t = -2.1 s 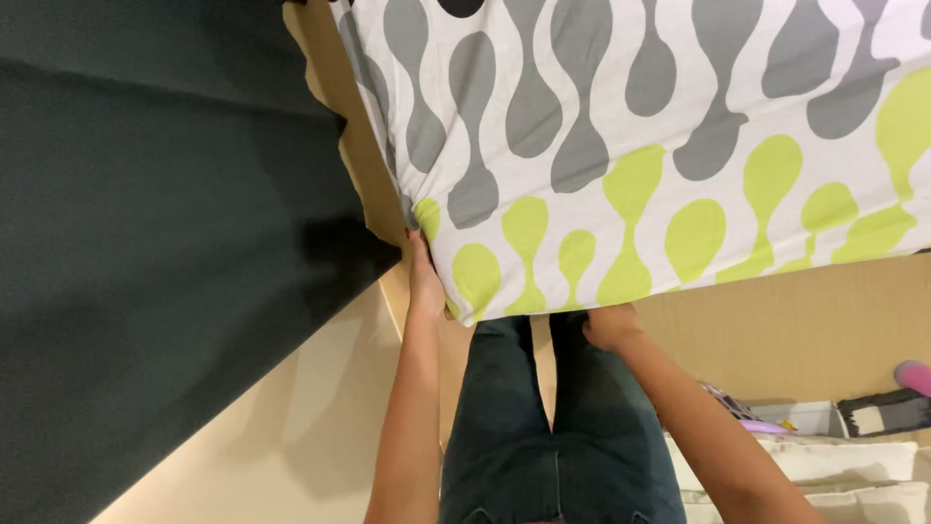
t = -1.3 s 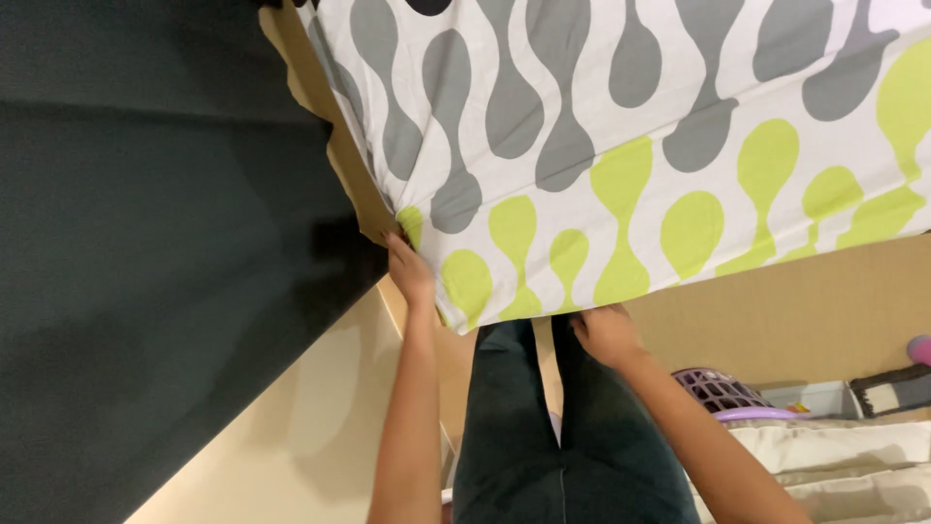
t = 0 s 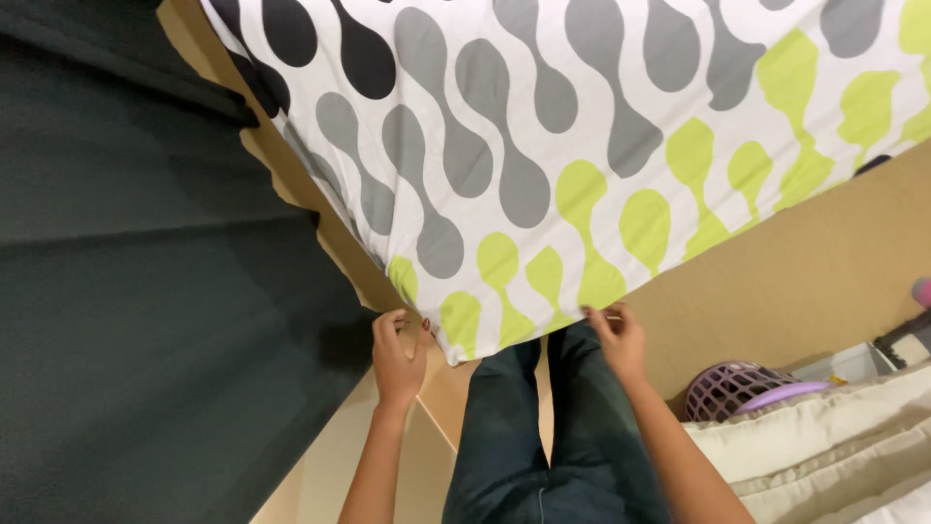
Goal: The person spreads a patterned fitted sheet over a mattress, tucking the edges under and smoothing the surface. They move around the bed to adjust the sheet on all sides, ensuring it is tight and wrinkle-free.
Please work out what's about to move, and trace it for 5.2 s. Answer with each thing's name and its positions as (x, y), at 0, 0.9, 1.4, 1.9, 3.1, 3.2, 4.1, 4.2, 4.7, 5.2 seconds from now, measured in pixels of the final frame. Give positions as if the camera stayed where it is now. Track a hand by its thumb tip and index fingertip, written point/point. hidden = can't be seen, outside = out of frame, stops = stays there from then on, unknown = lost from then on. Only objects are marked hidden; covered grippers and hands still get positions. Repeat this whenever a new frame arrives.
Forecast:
white fitted sheet with gray, green and black pattern: (560, 143) (567, 139) (567, 137) (579, 134) (565, 124) (566, 124) (535, 151) (537, 154) (544, 156) (561, 128)
left hand: (430, 327)/(411, 314) (465, 366)/(466, 350) (440, 330)/(450, 314) (444, 326)/(456, 310) (521, 332)/(510, 301) (524, 338)/(516, 317) (479, 381)/(480, 346) (492, 371)/(502, 337) (507, 361)/(507, 334) (506, 348)/(508, 318)
right hand: (594, 312)/(600, 312) (629, 306)/(625, 308) (693, 258)/(624, 254) (675, 234)/(632, 222) (571, 318)/(555, 288) (567, 315)/(554, 295) (522, 388)/(498, 366) (509, 387)/(491, 365) (521, 355)/(514, 329) (544, 337)/(531, 315)

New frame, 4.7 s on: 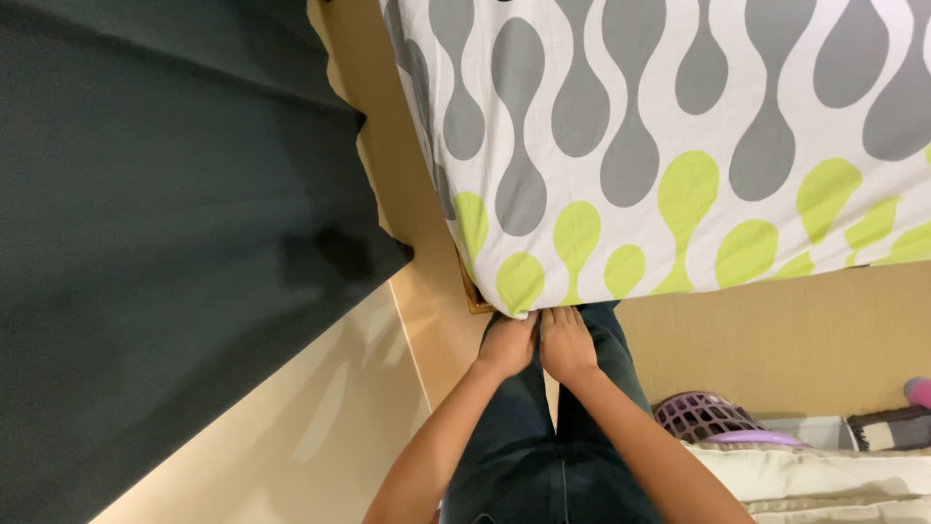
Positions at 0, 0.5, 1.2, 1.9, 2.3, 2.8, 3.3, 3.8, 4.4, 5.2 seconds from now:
white fitted sheet with gray, green and black pattern: (666, 143) (685, 118) (751, 101) (805, 120) (811, 116) (828, 124) (832, 109) (808, 85) (849, 73) outside
left hand: (531, 334)/(539, 308) (529, 321)/(541, 293) (551, 320)/(553, 291) (744, 304)/(729, 268) (747, 286)/(717, 260) (745, 288)/(722, 271) (784, 298)/(780, 257) (820, 291)/(786, 238) (824, 302)/(828, 295) (884, 304)/(881, 299)
right hand: (547, 333)/(547, 306) (569, 323)/(562, 296) (736, 338)/(728, 307) (798, 296)/(796, 256) (782, 287)/(771, 274) (818, 291)/(805, 266) (870, 279)/(849, 244) (839, 244)/(833, 208) outside outside

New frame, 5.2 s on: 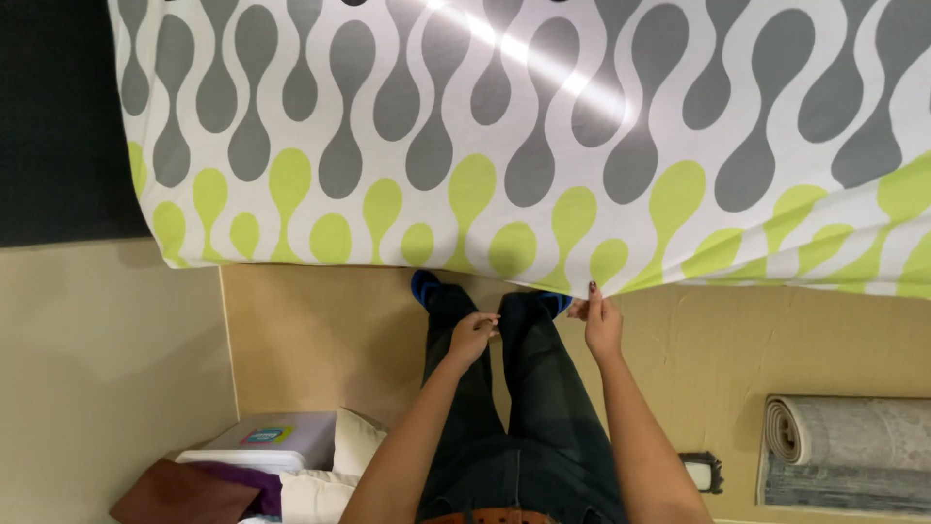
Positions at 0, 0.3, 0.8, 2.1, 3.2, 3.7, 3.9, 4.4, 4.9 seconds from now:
white fitted sheet with gray, green and black pattern: (531, 140) (536, 138) (523, 147) (519, 111) (607, 122) (644, 120) (651, 129) (663, 131) (650, 130)
left hand: (490, 322)/(497, 321) (504, 309)/(509, 287) (527, 292)/(534, 266) (543, 306)/(543, 261) (617, 316)/(595, 288) (688, 276)/(700, 278) (685, 281)/(688, 282) (687, 290)/(684, 305) (683, 304)/(682, 306)
right hand: (597, 293)/(579, 306) (596, 303)/(601, 286) (587, 295)/(582, 270) (592, 291)/(595, 266) (789, 318)/(764, 322) outside/(907, 280) outside/(922, 290) outside outside

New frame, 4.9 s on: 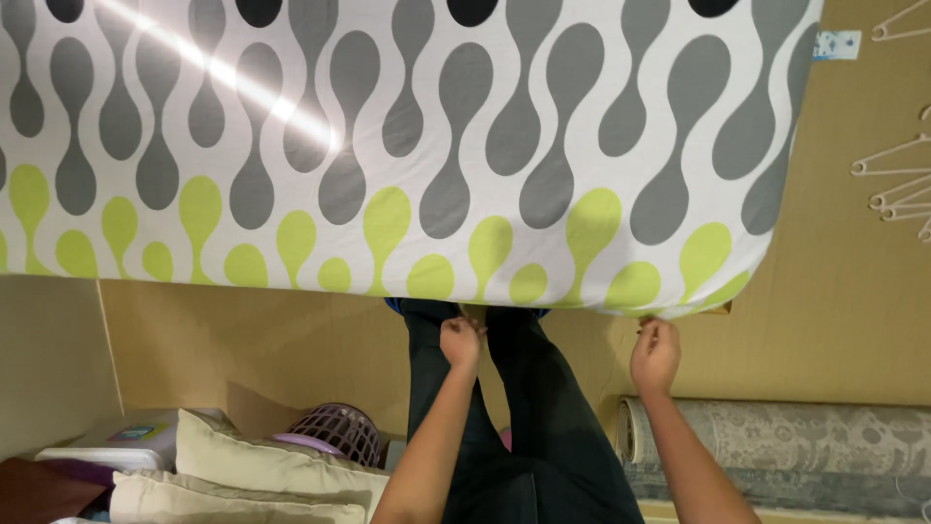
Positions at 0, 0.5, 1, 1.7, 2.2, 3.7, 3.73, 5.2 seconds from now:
white fitted sheet with gray, green and black pattern: (407, 150) (429, 167) (431, 165) (429, 170) (433, 172) (421, 168) (419, 169) (392, 143)
left hand: (463, 316)/(466, 317) (491, 325)/(490, 308) (508, 320)/(509, 308) (503, 294)/(502, 297) (523, 333)/(517, 311) (460, 333)/(460, 294) (458, 331)/(459, 293) (512, 360)/(529, 318)
right hand: (660, 319)/(651, 321) (619, 325)/(631, 313) (627, 305)/(632, 298) (624, 299)/(618, 296) (621, 327)/(612, 337) (524, 340)/(520, 309) (515, 338)/(509, 305) (626, 338)/(645, 308)

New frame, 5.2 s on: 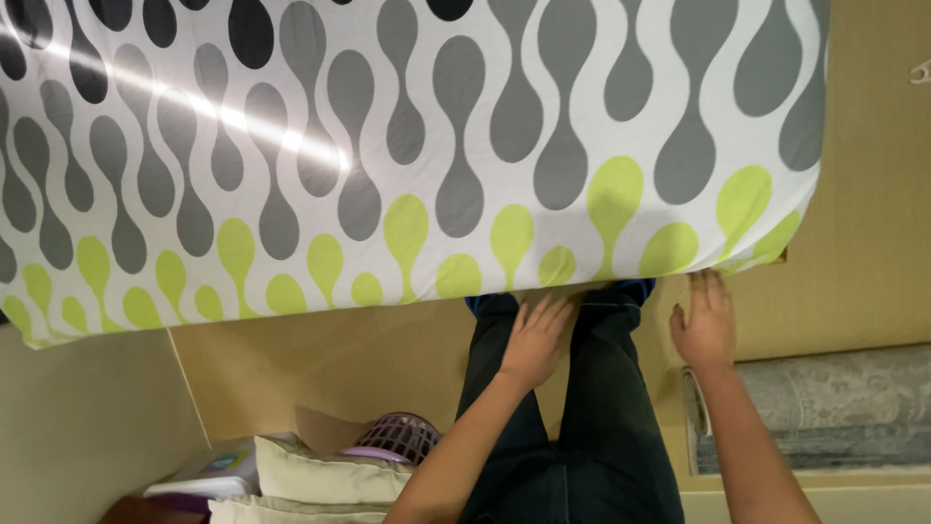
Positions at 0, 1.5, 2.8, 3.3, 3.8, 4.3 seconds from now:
white fitted sheet with gray, green and black pattern: (400, 154) (465, 149) (487, 113) (541, 169) (574, 153) (590, 113)
left hand: (555, 350)/(566, 303) (708, 329)/(698, 287) (835, 291)/(839, 239) (832, 210)/(774, 190) (842, 153)/(757, 151) (913, 254)/(822, 230)
right hand: (673, 309)/(688, 274) (797, 252)/(789, 241) (862, 190)/(843, 165) (808, 157)/(776, 151) (813, 148)/(750, 132) (781, 160)/(740, 147)

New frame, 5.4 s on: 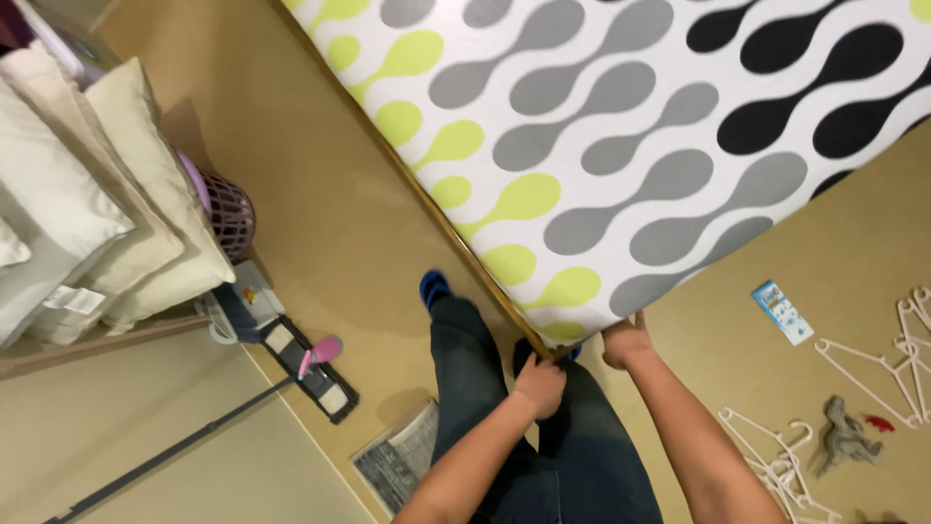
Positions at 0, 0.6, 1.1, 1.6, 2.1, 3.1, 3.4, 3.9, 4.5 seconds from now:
white fitted sheet with gray, green and black pattern: (604, 134) outside outside outside outside outside outside outside outside
left hand: (555, 390)/(561, 371) (324, 312)/(320, 298) (286, 269)/(301, 269) (201, 103)/(215, 134) (141, 3)/(173, 27) outside outside outside outside
right hand: (609, 351)/(601, 310) (457, 364)/(463, 351) (357, 260)/(364, 246) (290, 132)/(299, 127) (196, 15)/(214, 16) outside outside outside outside

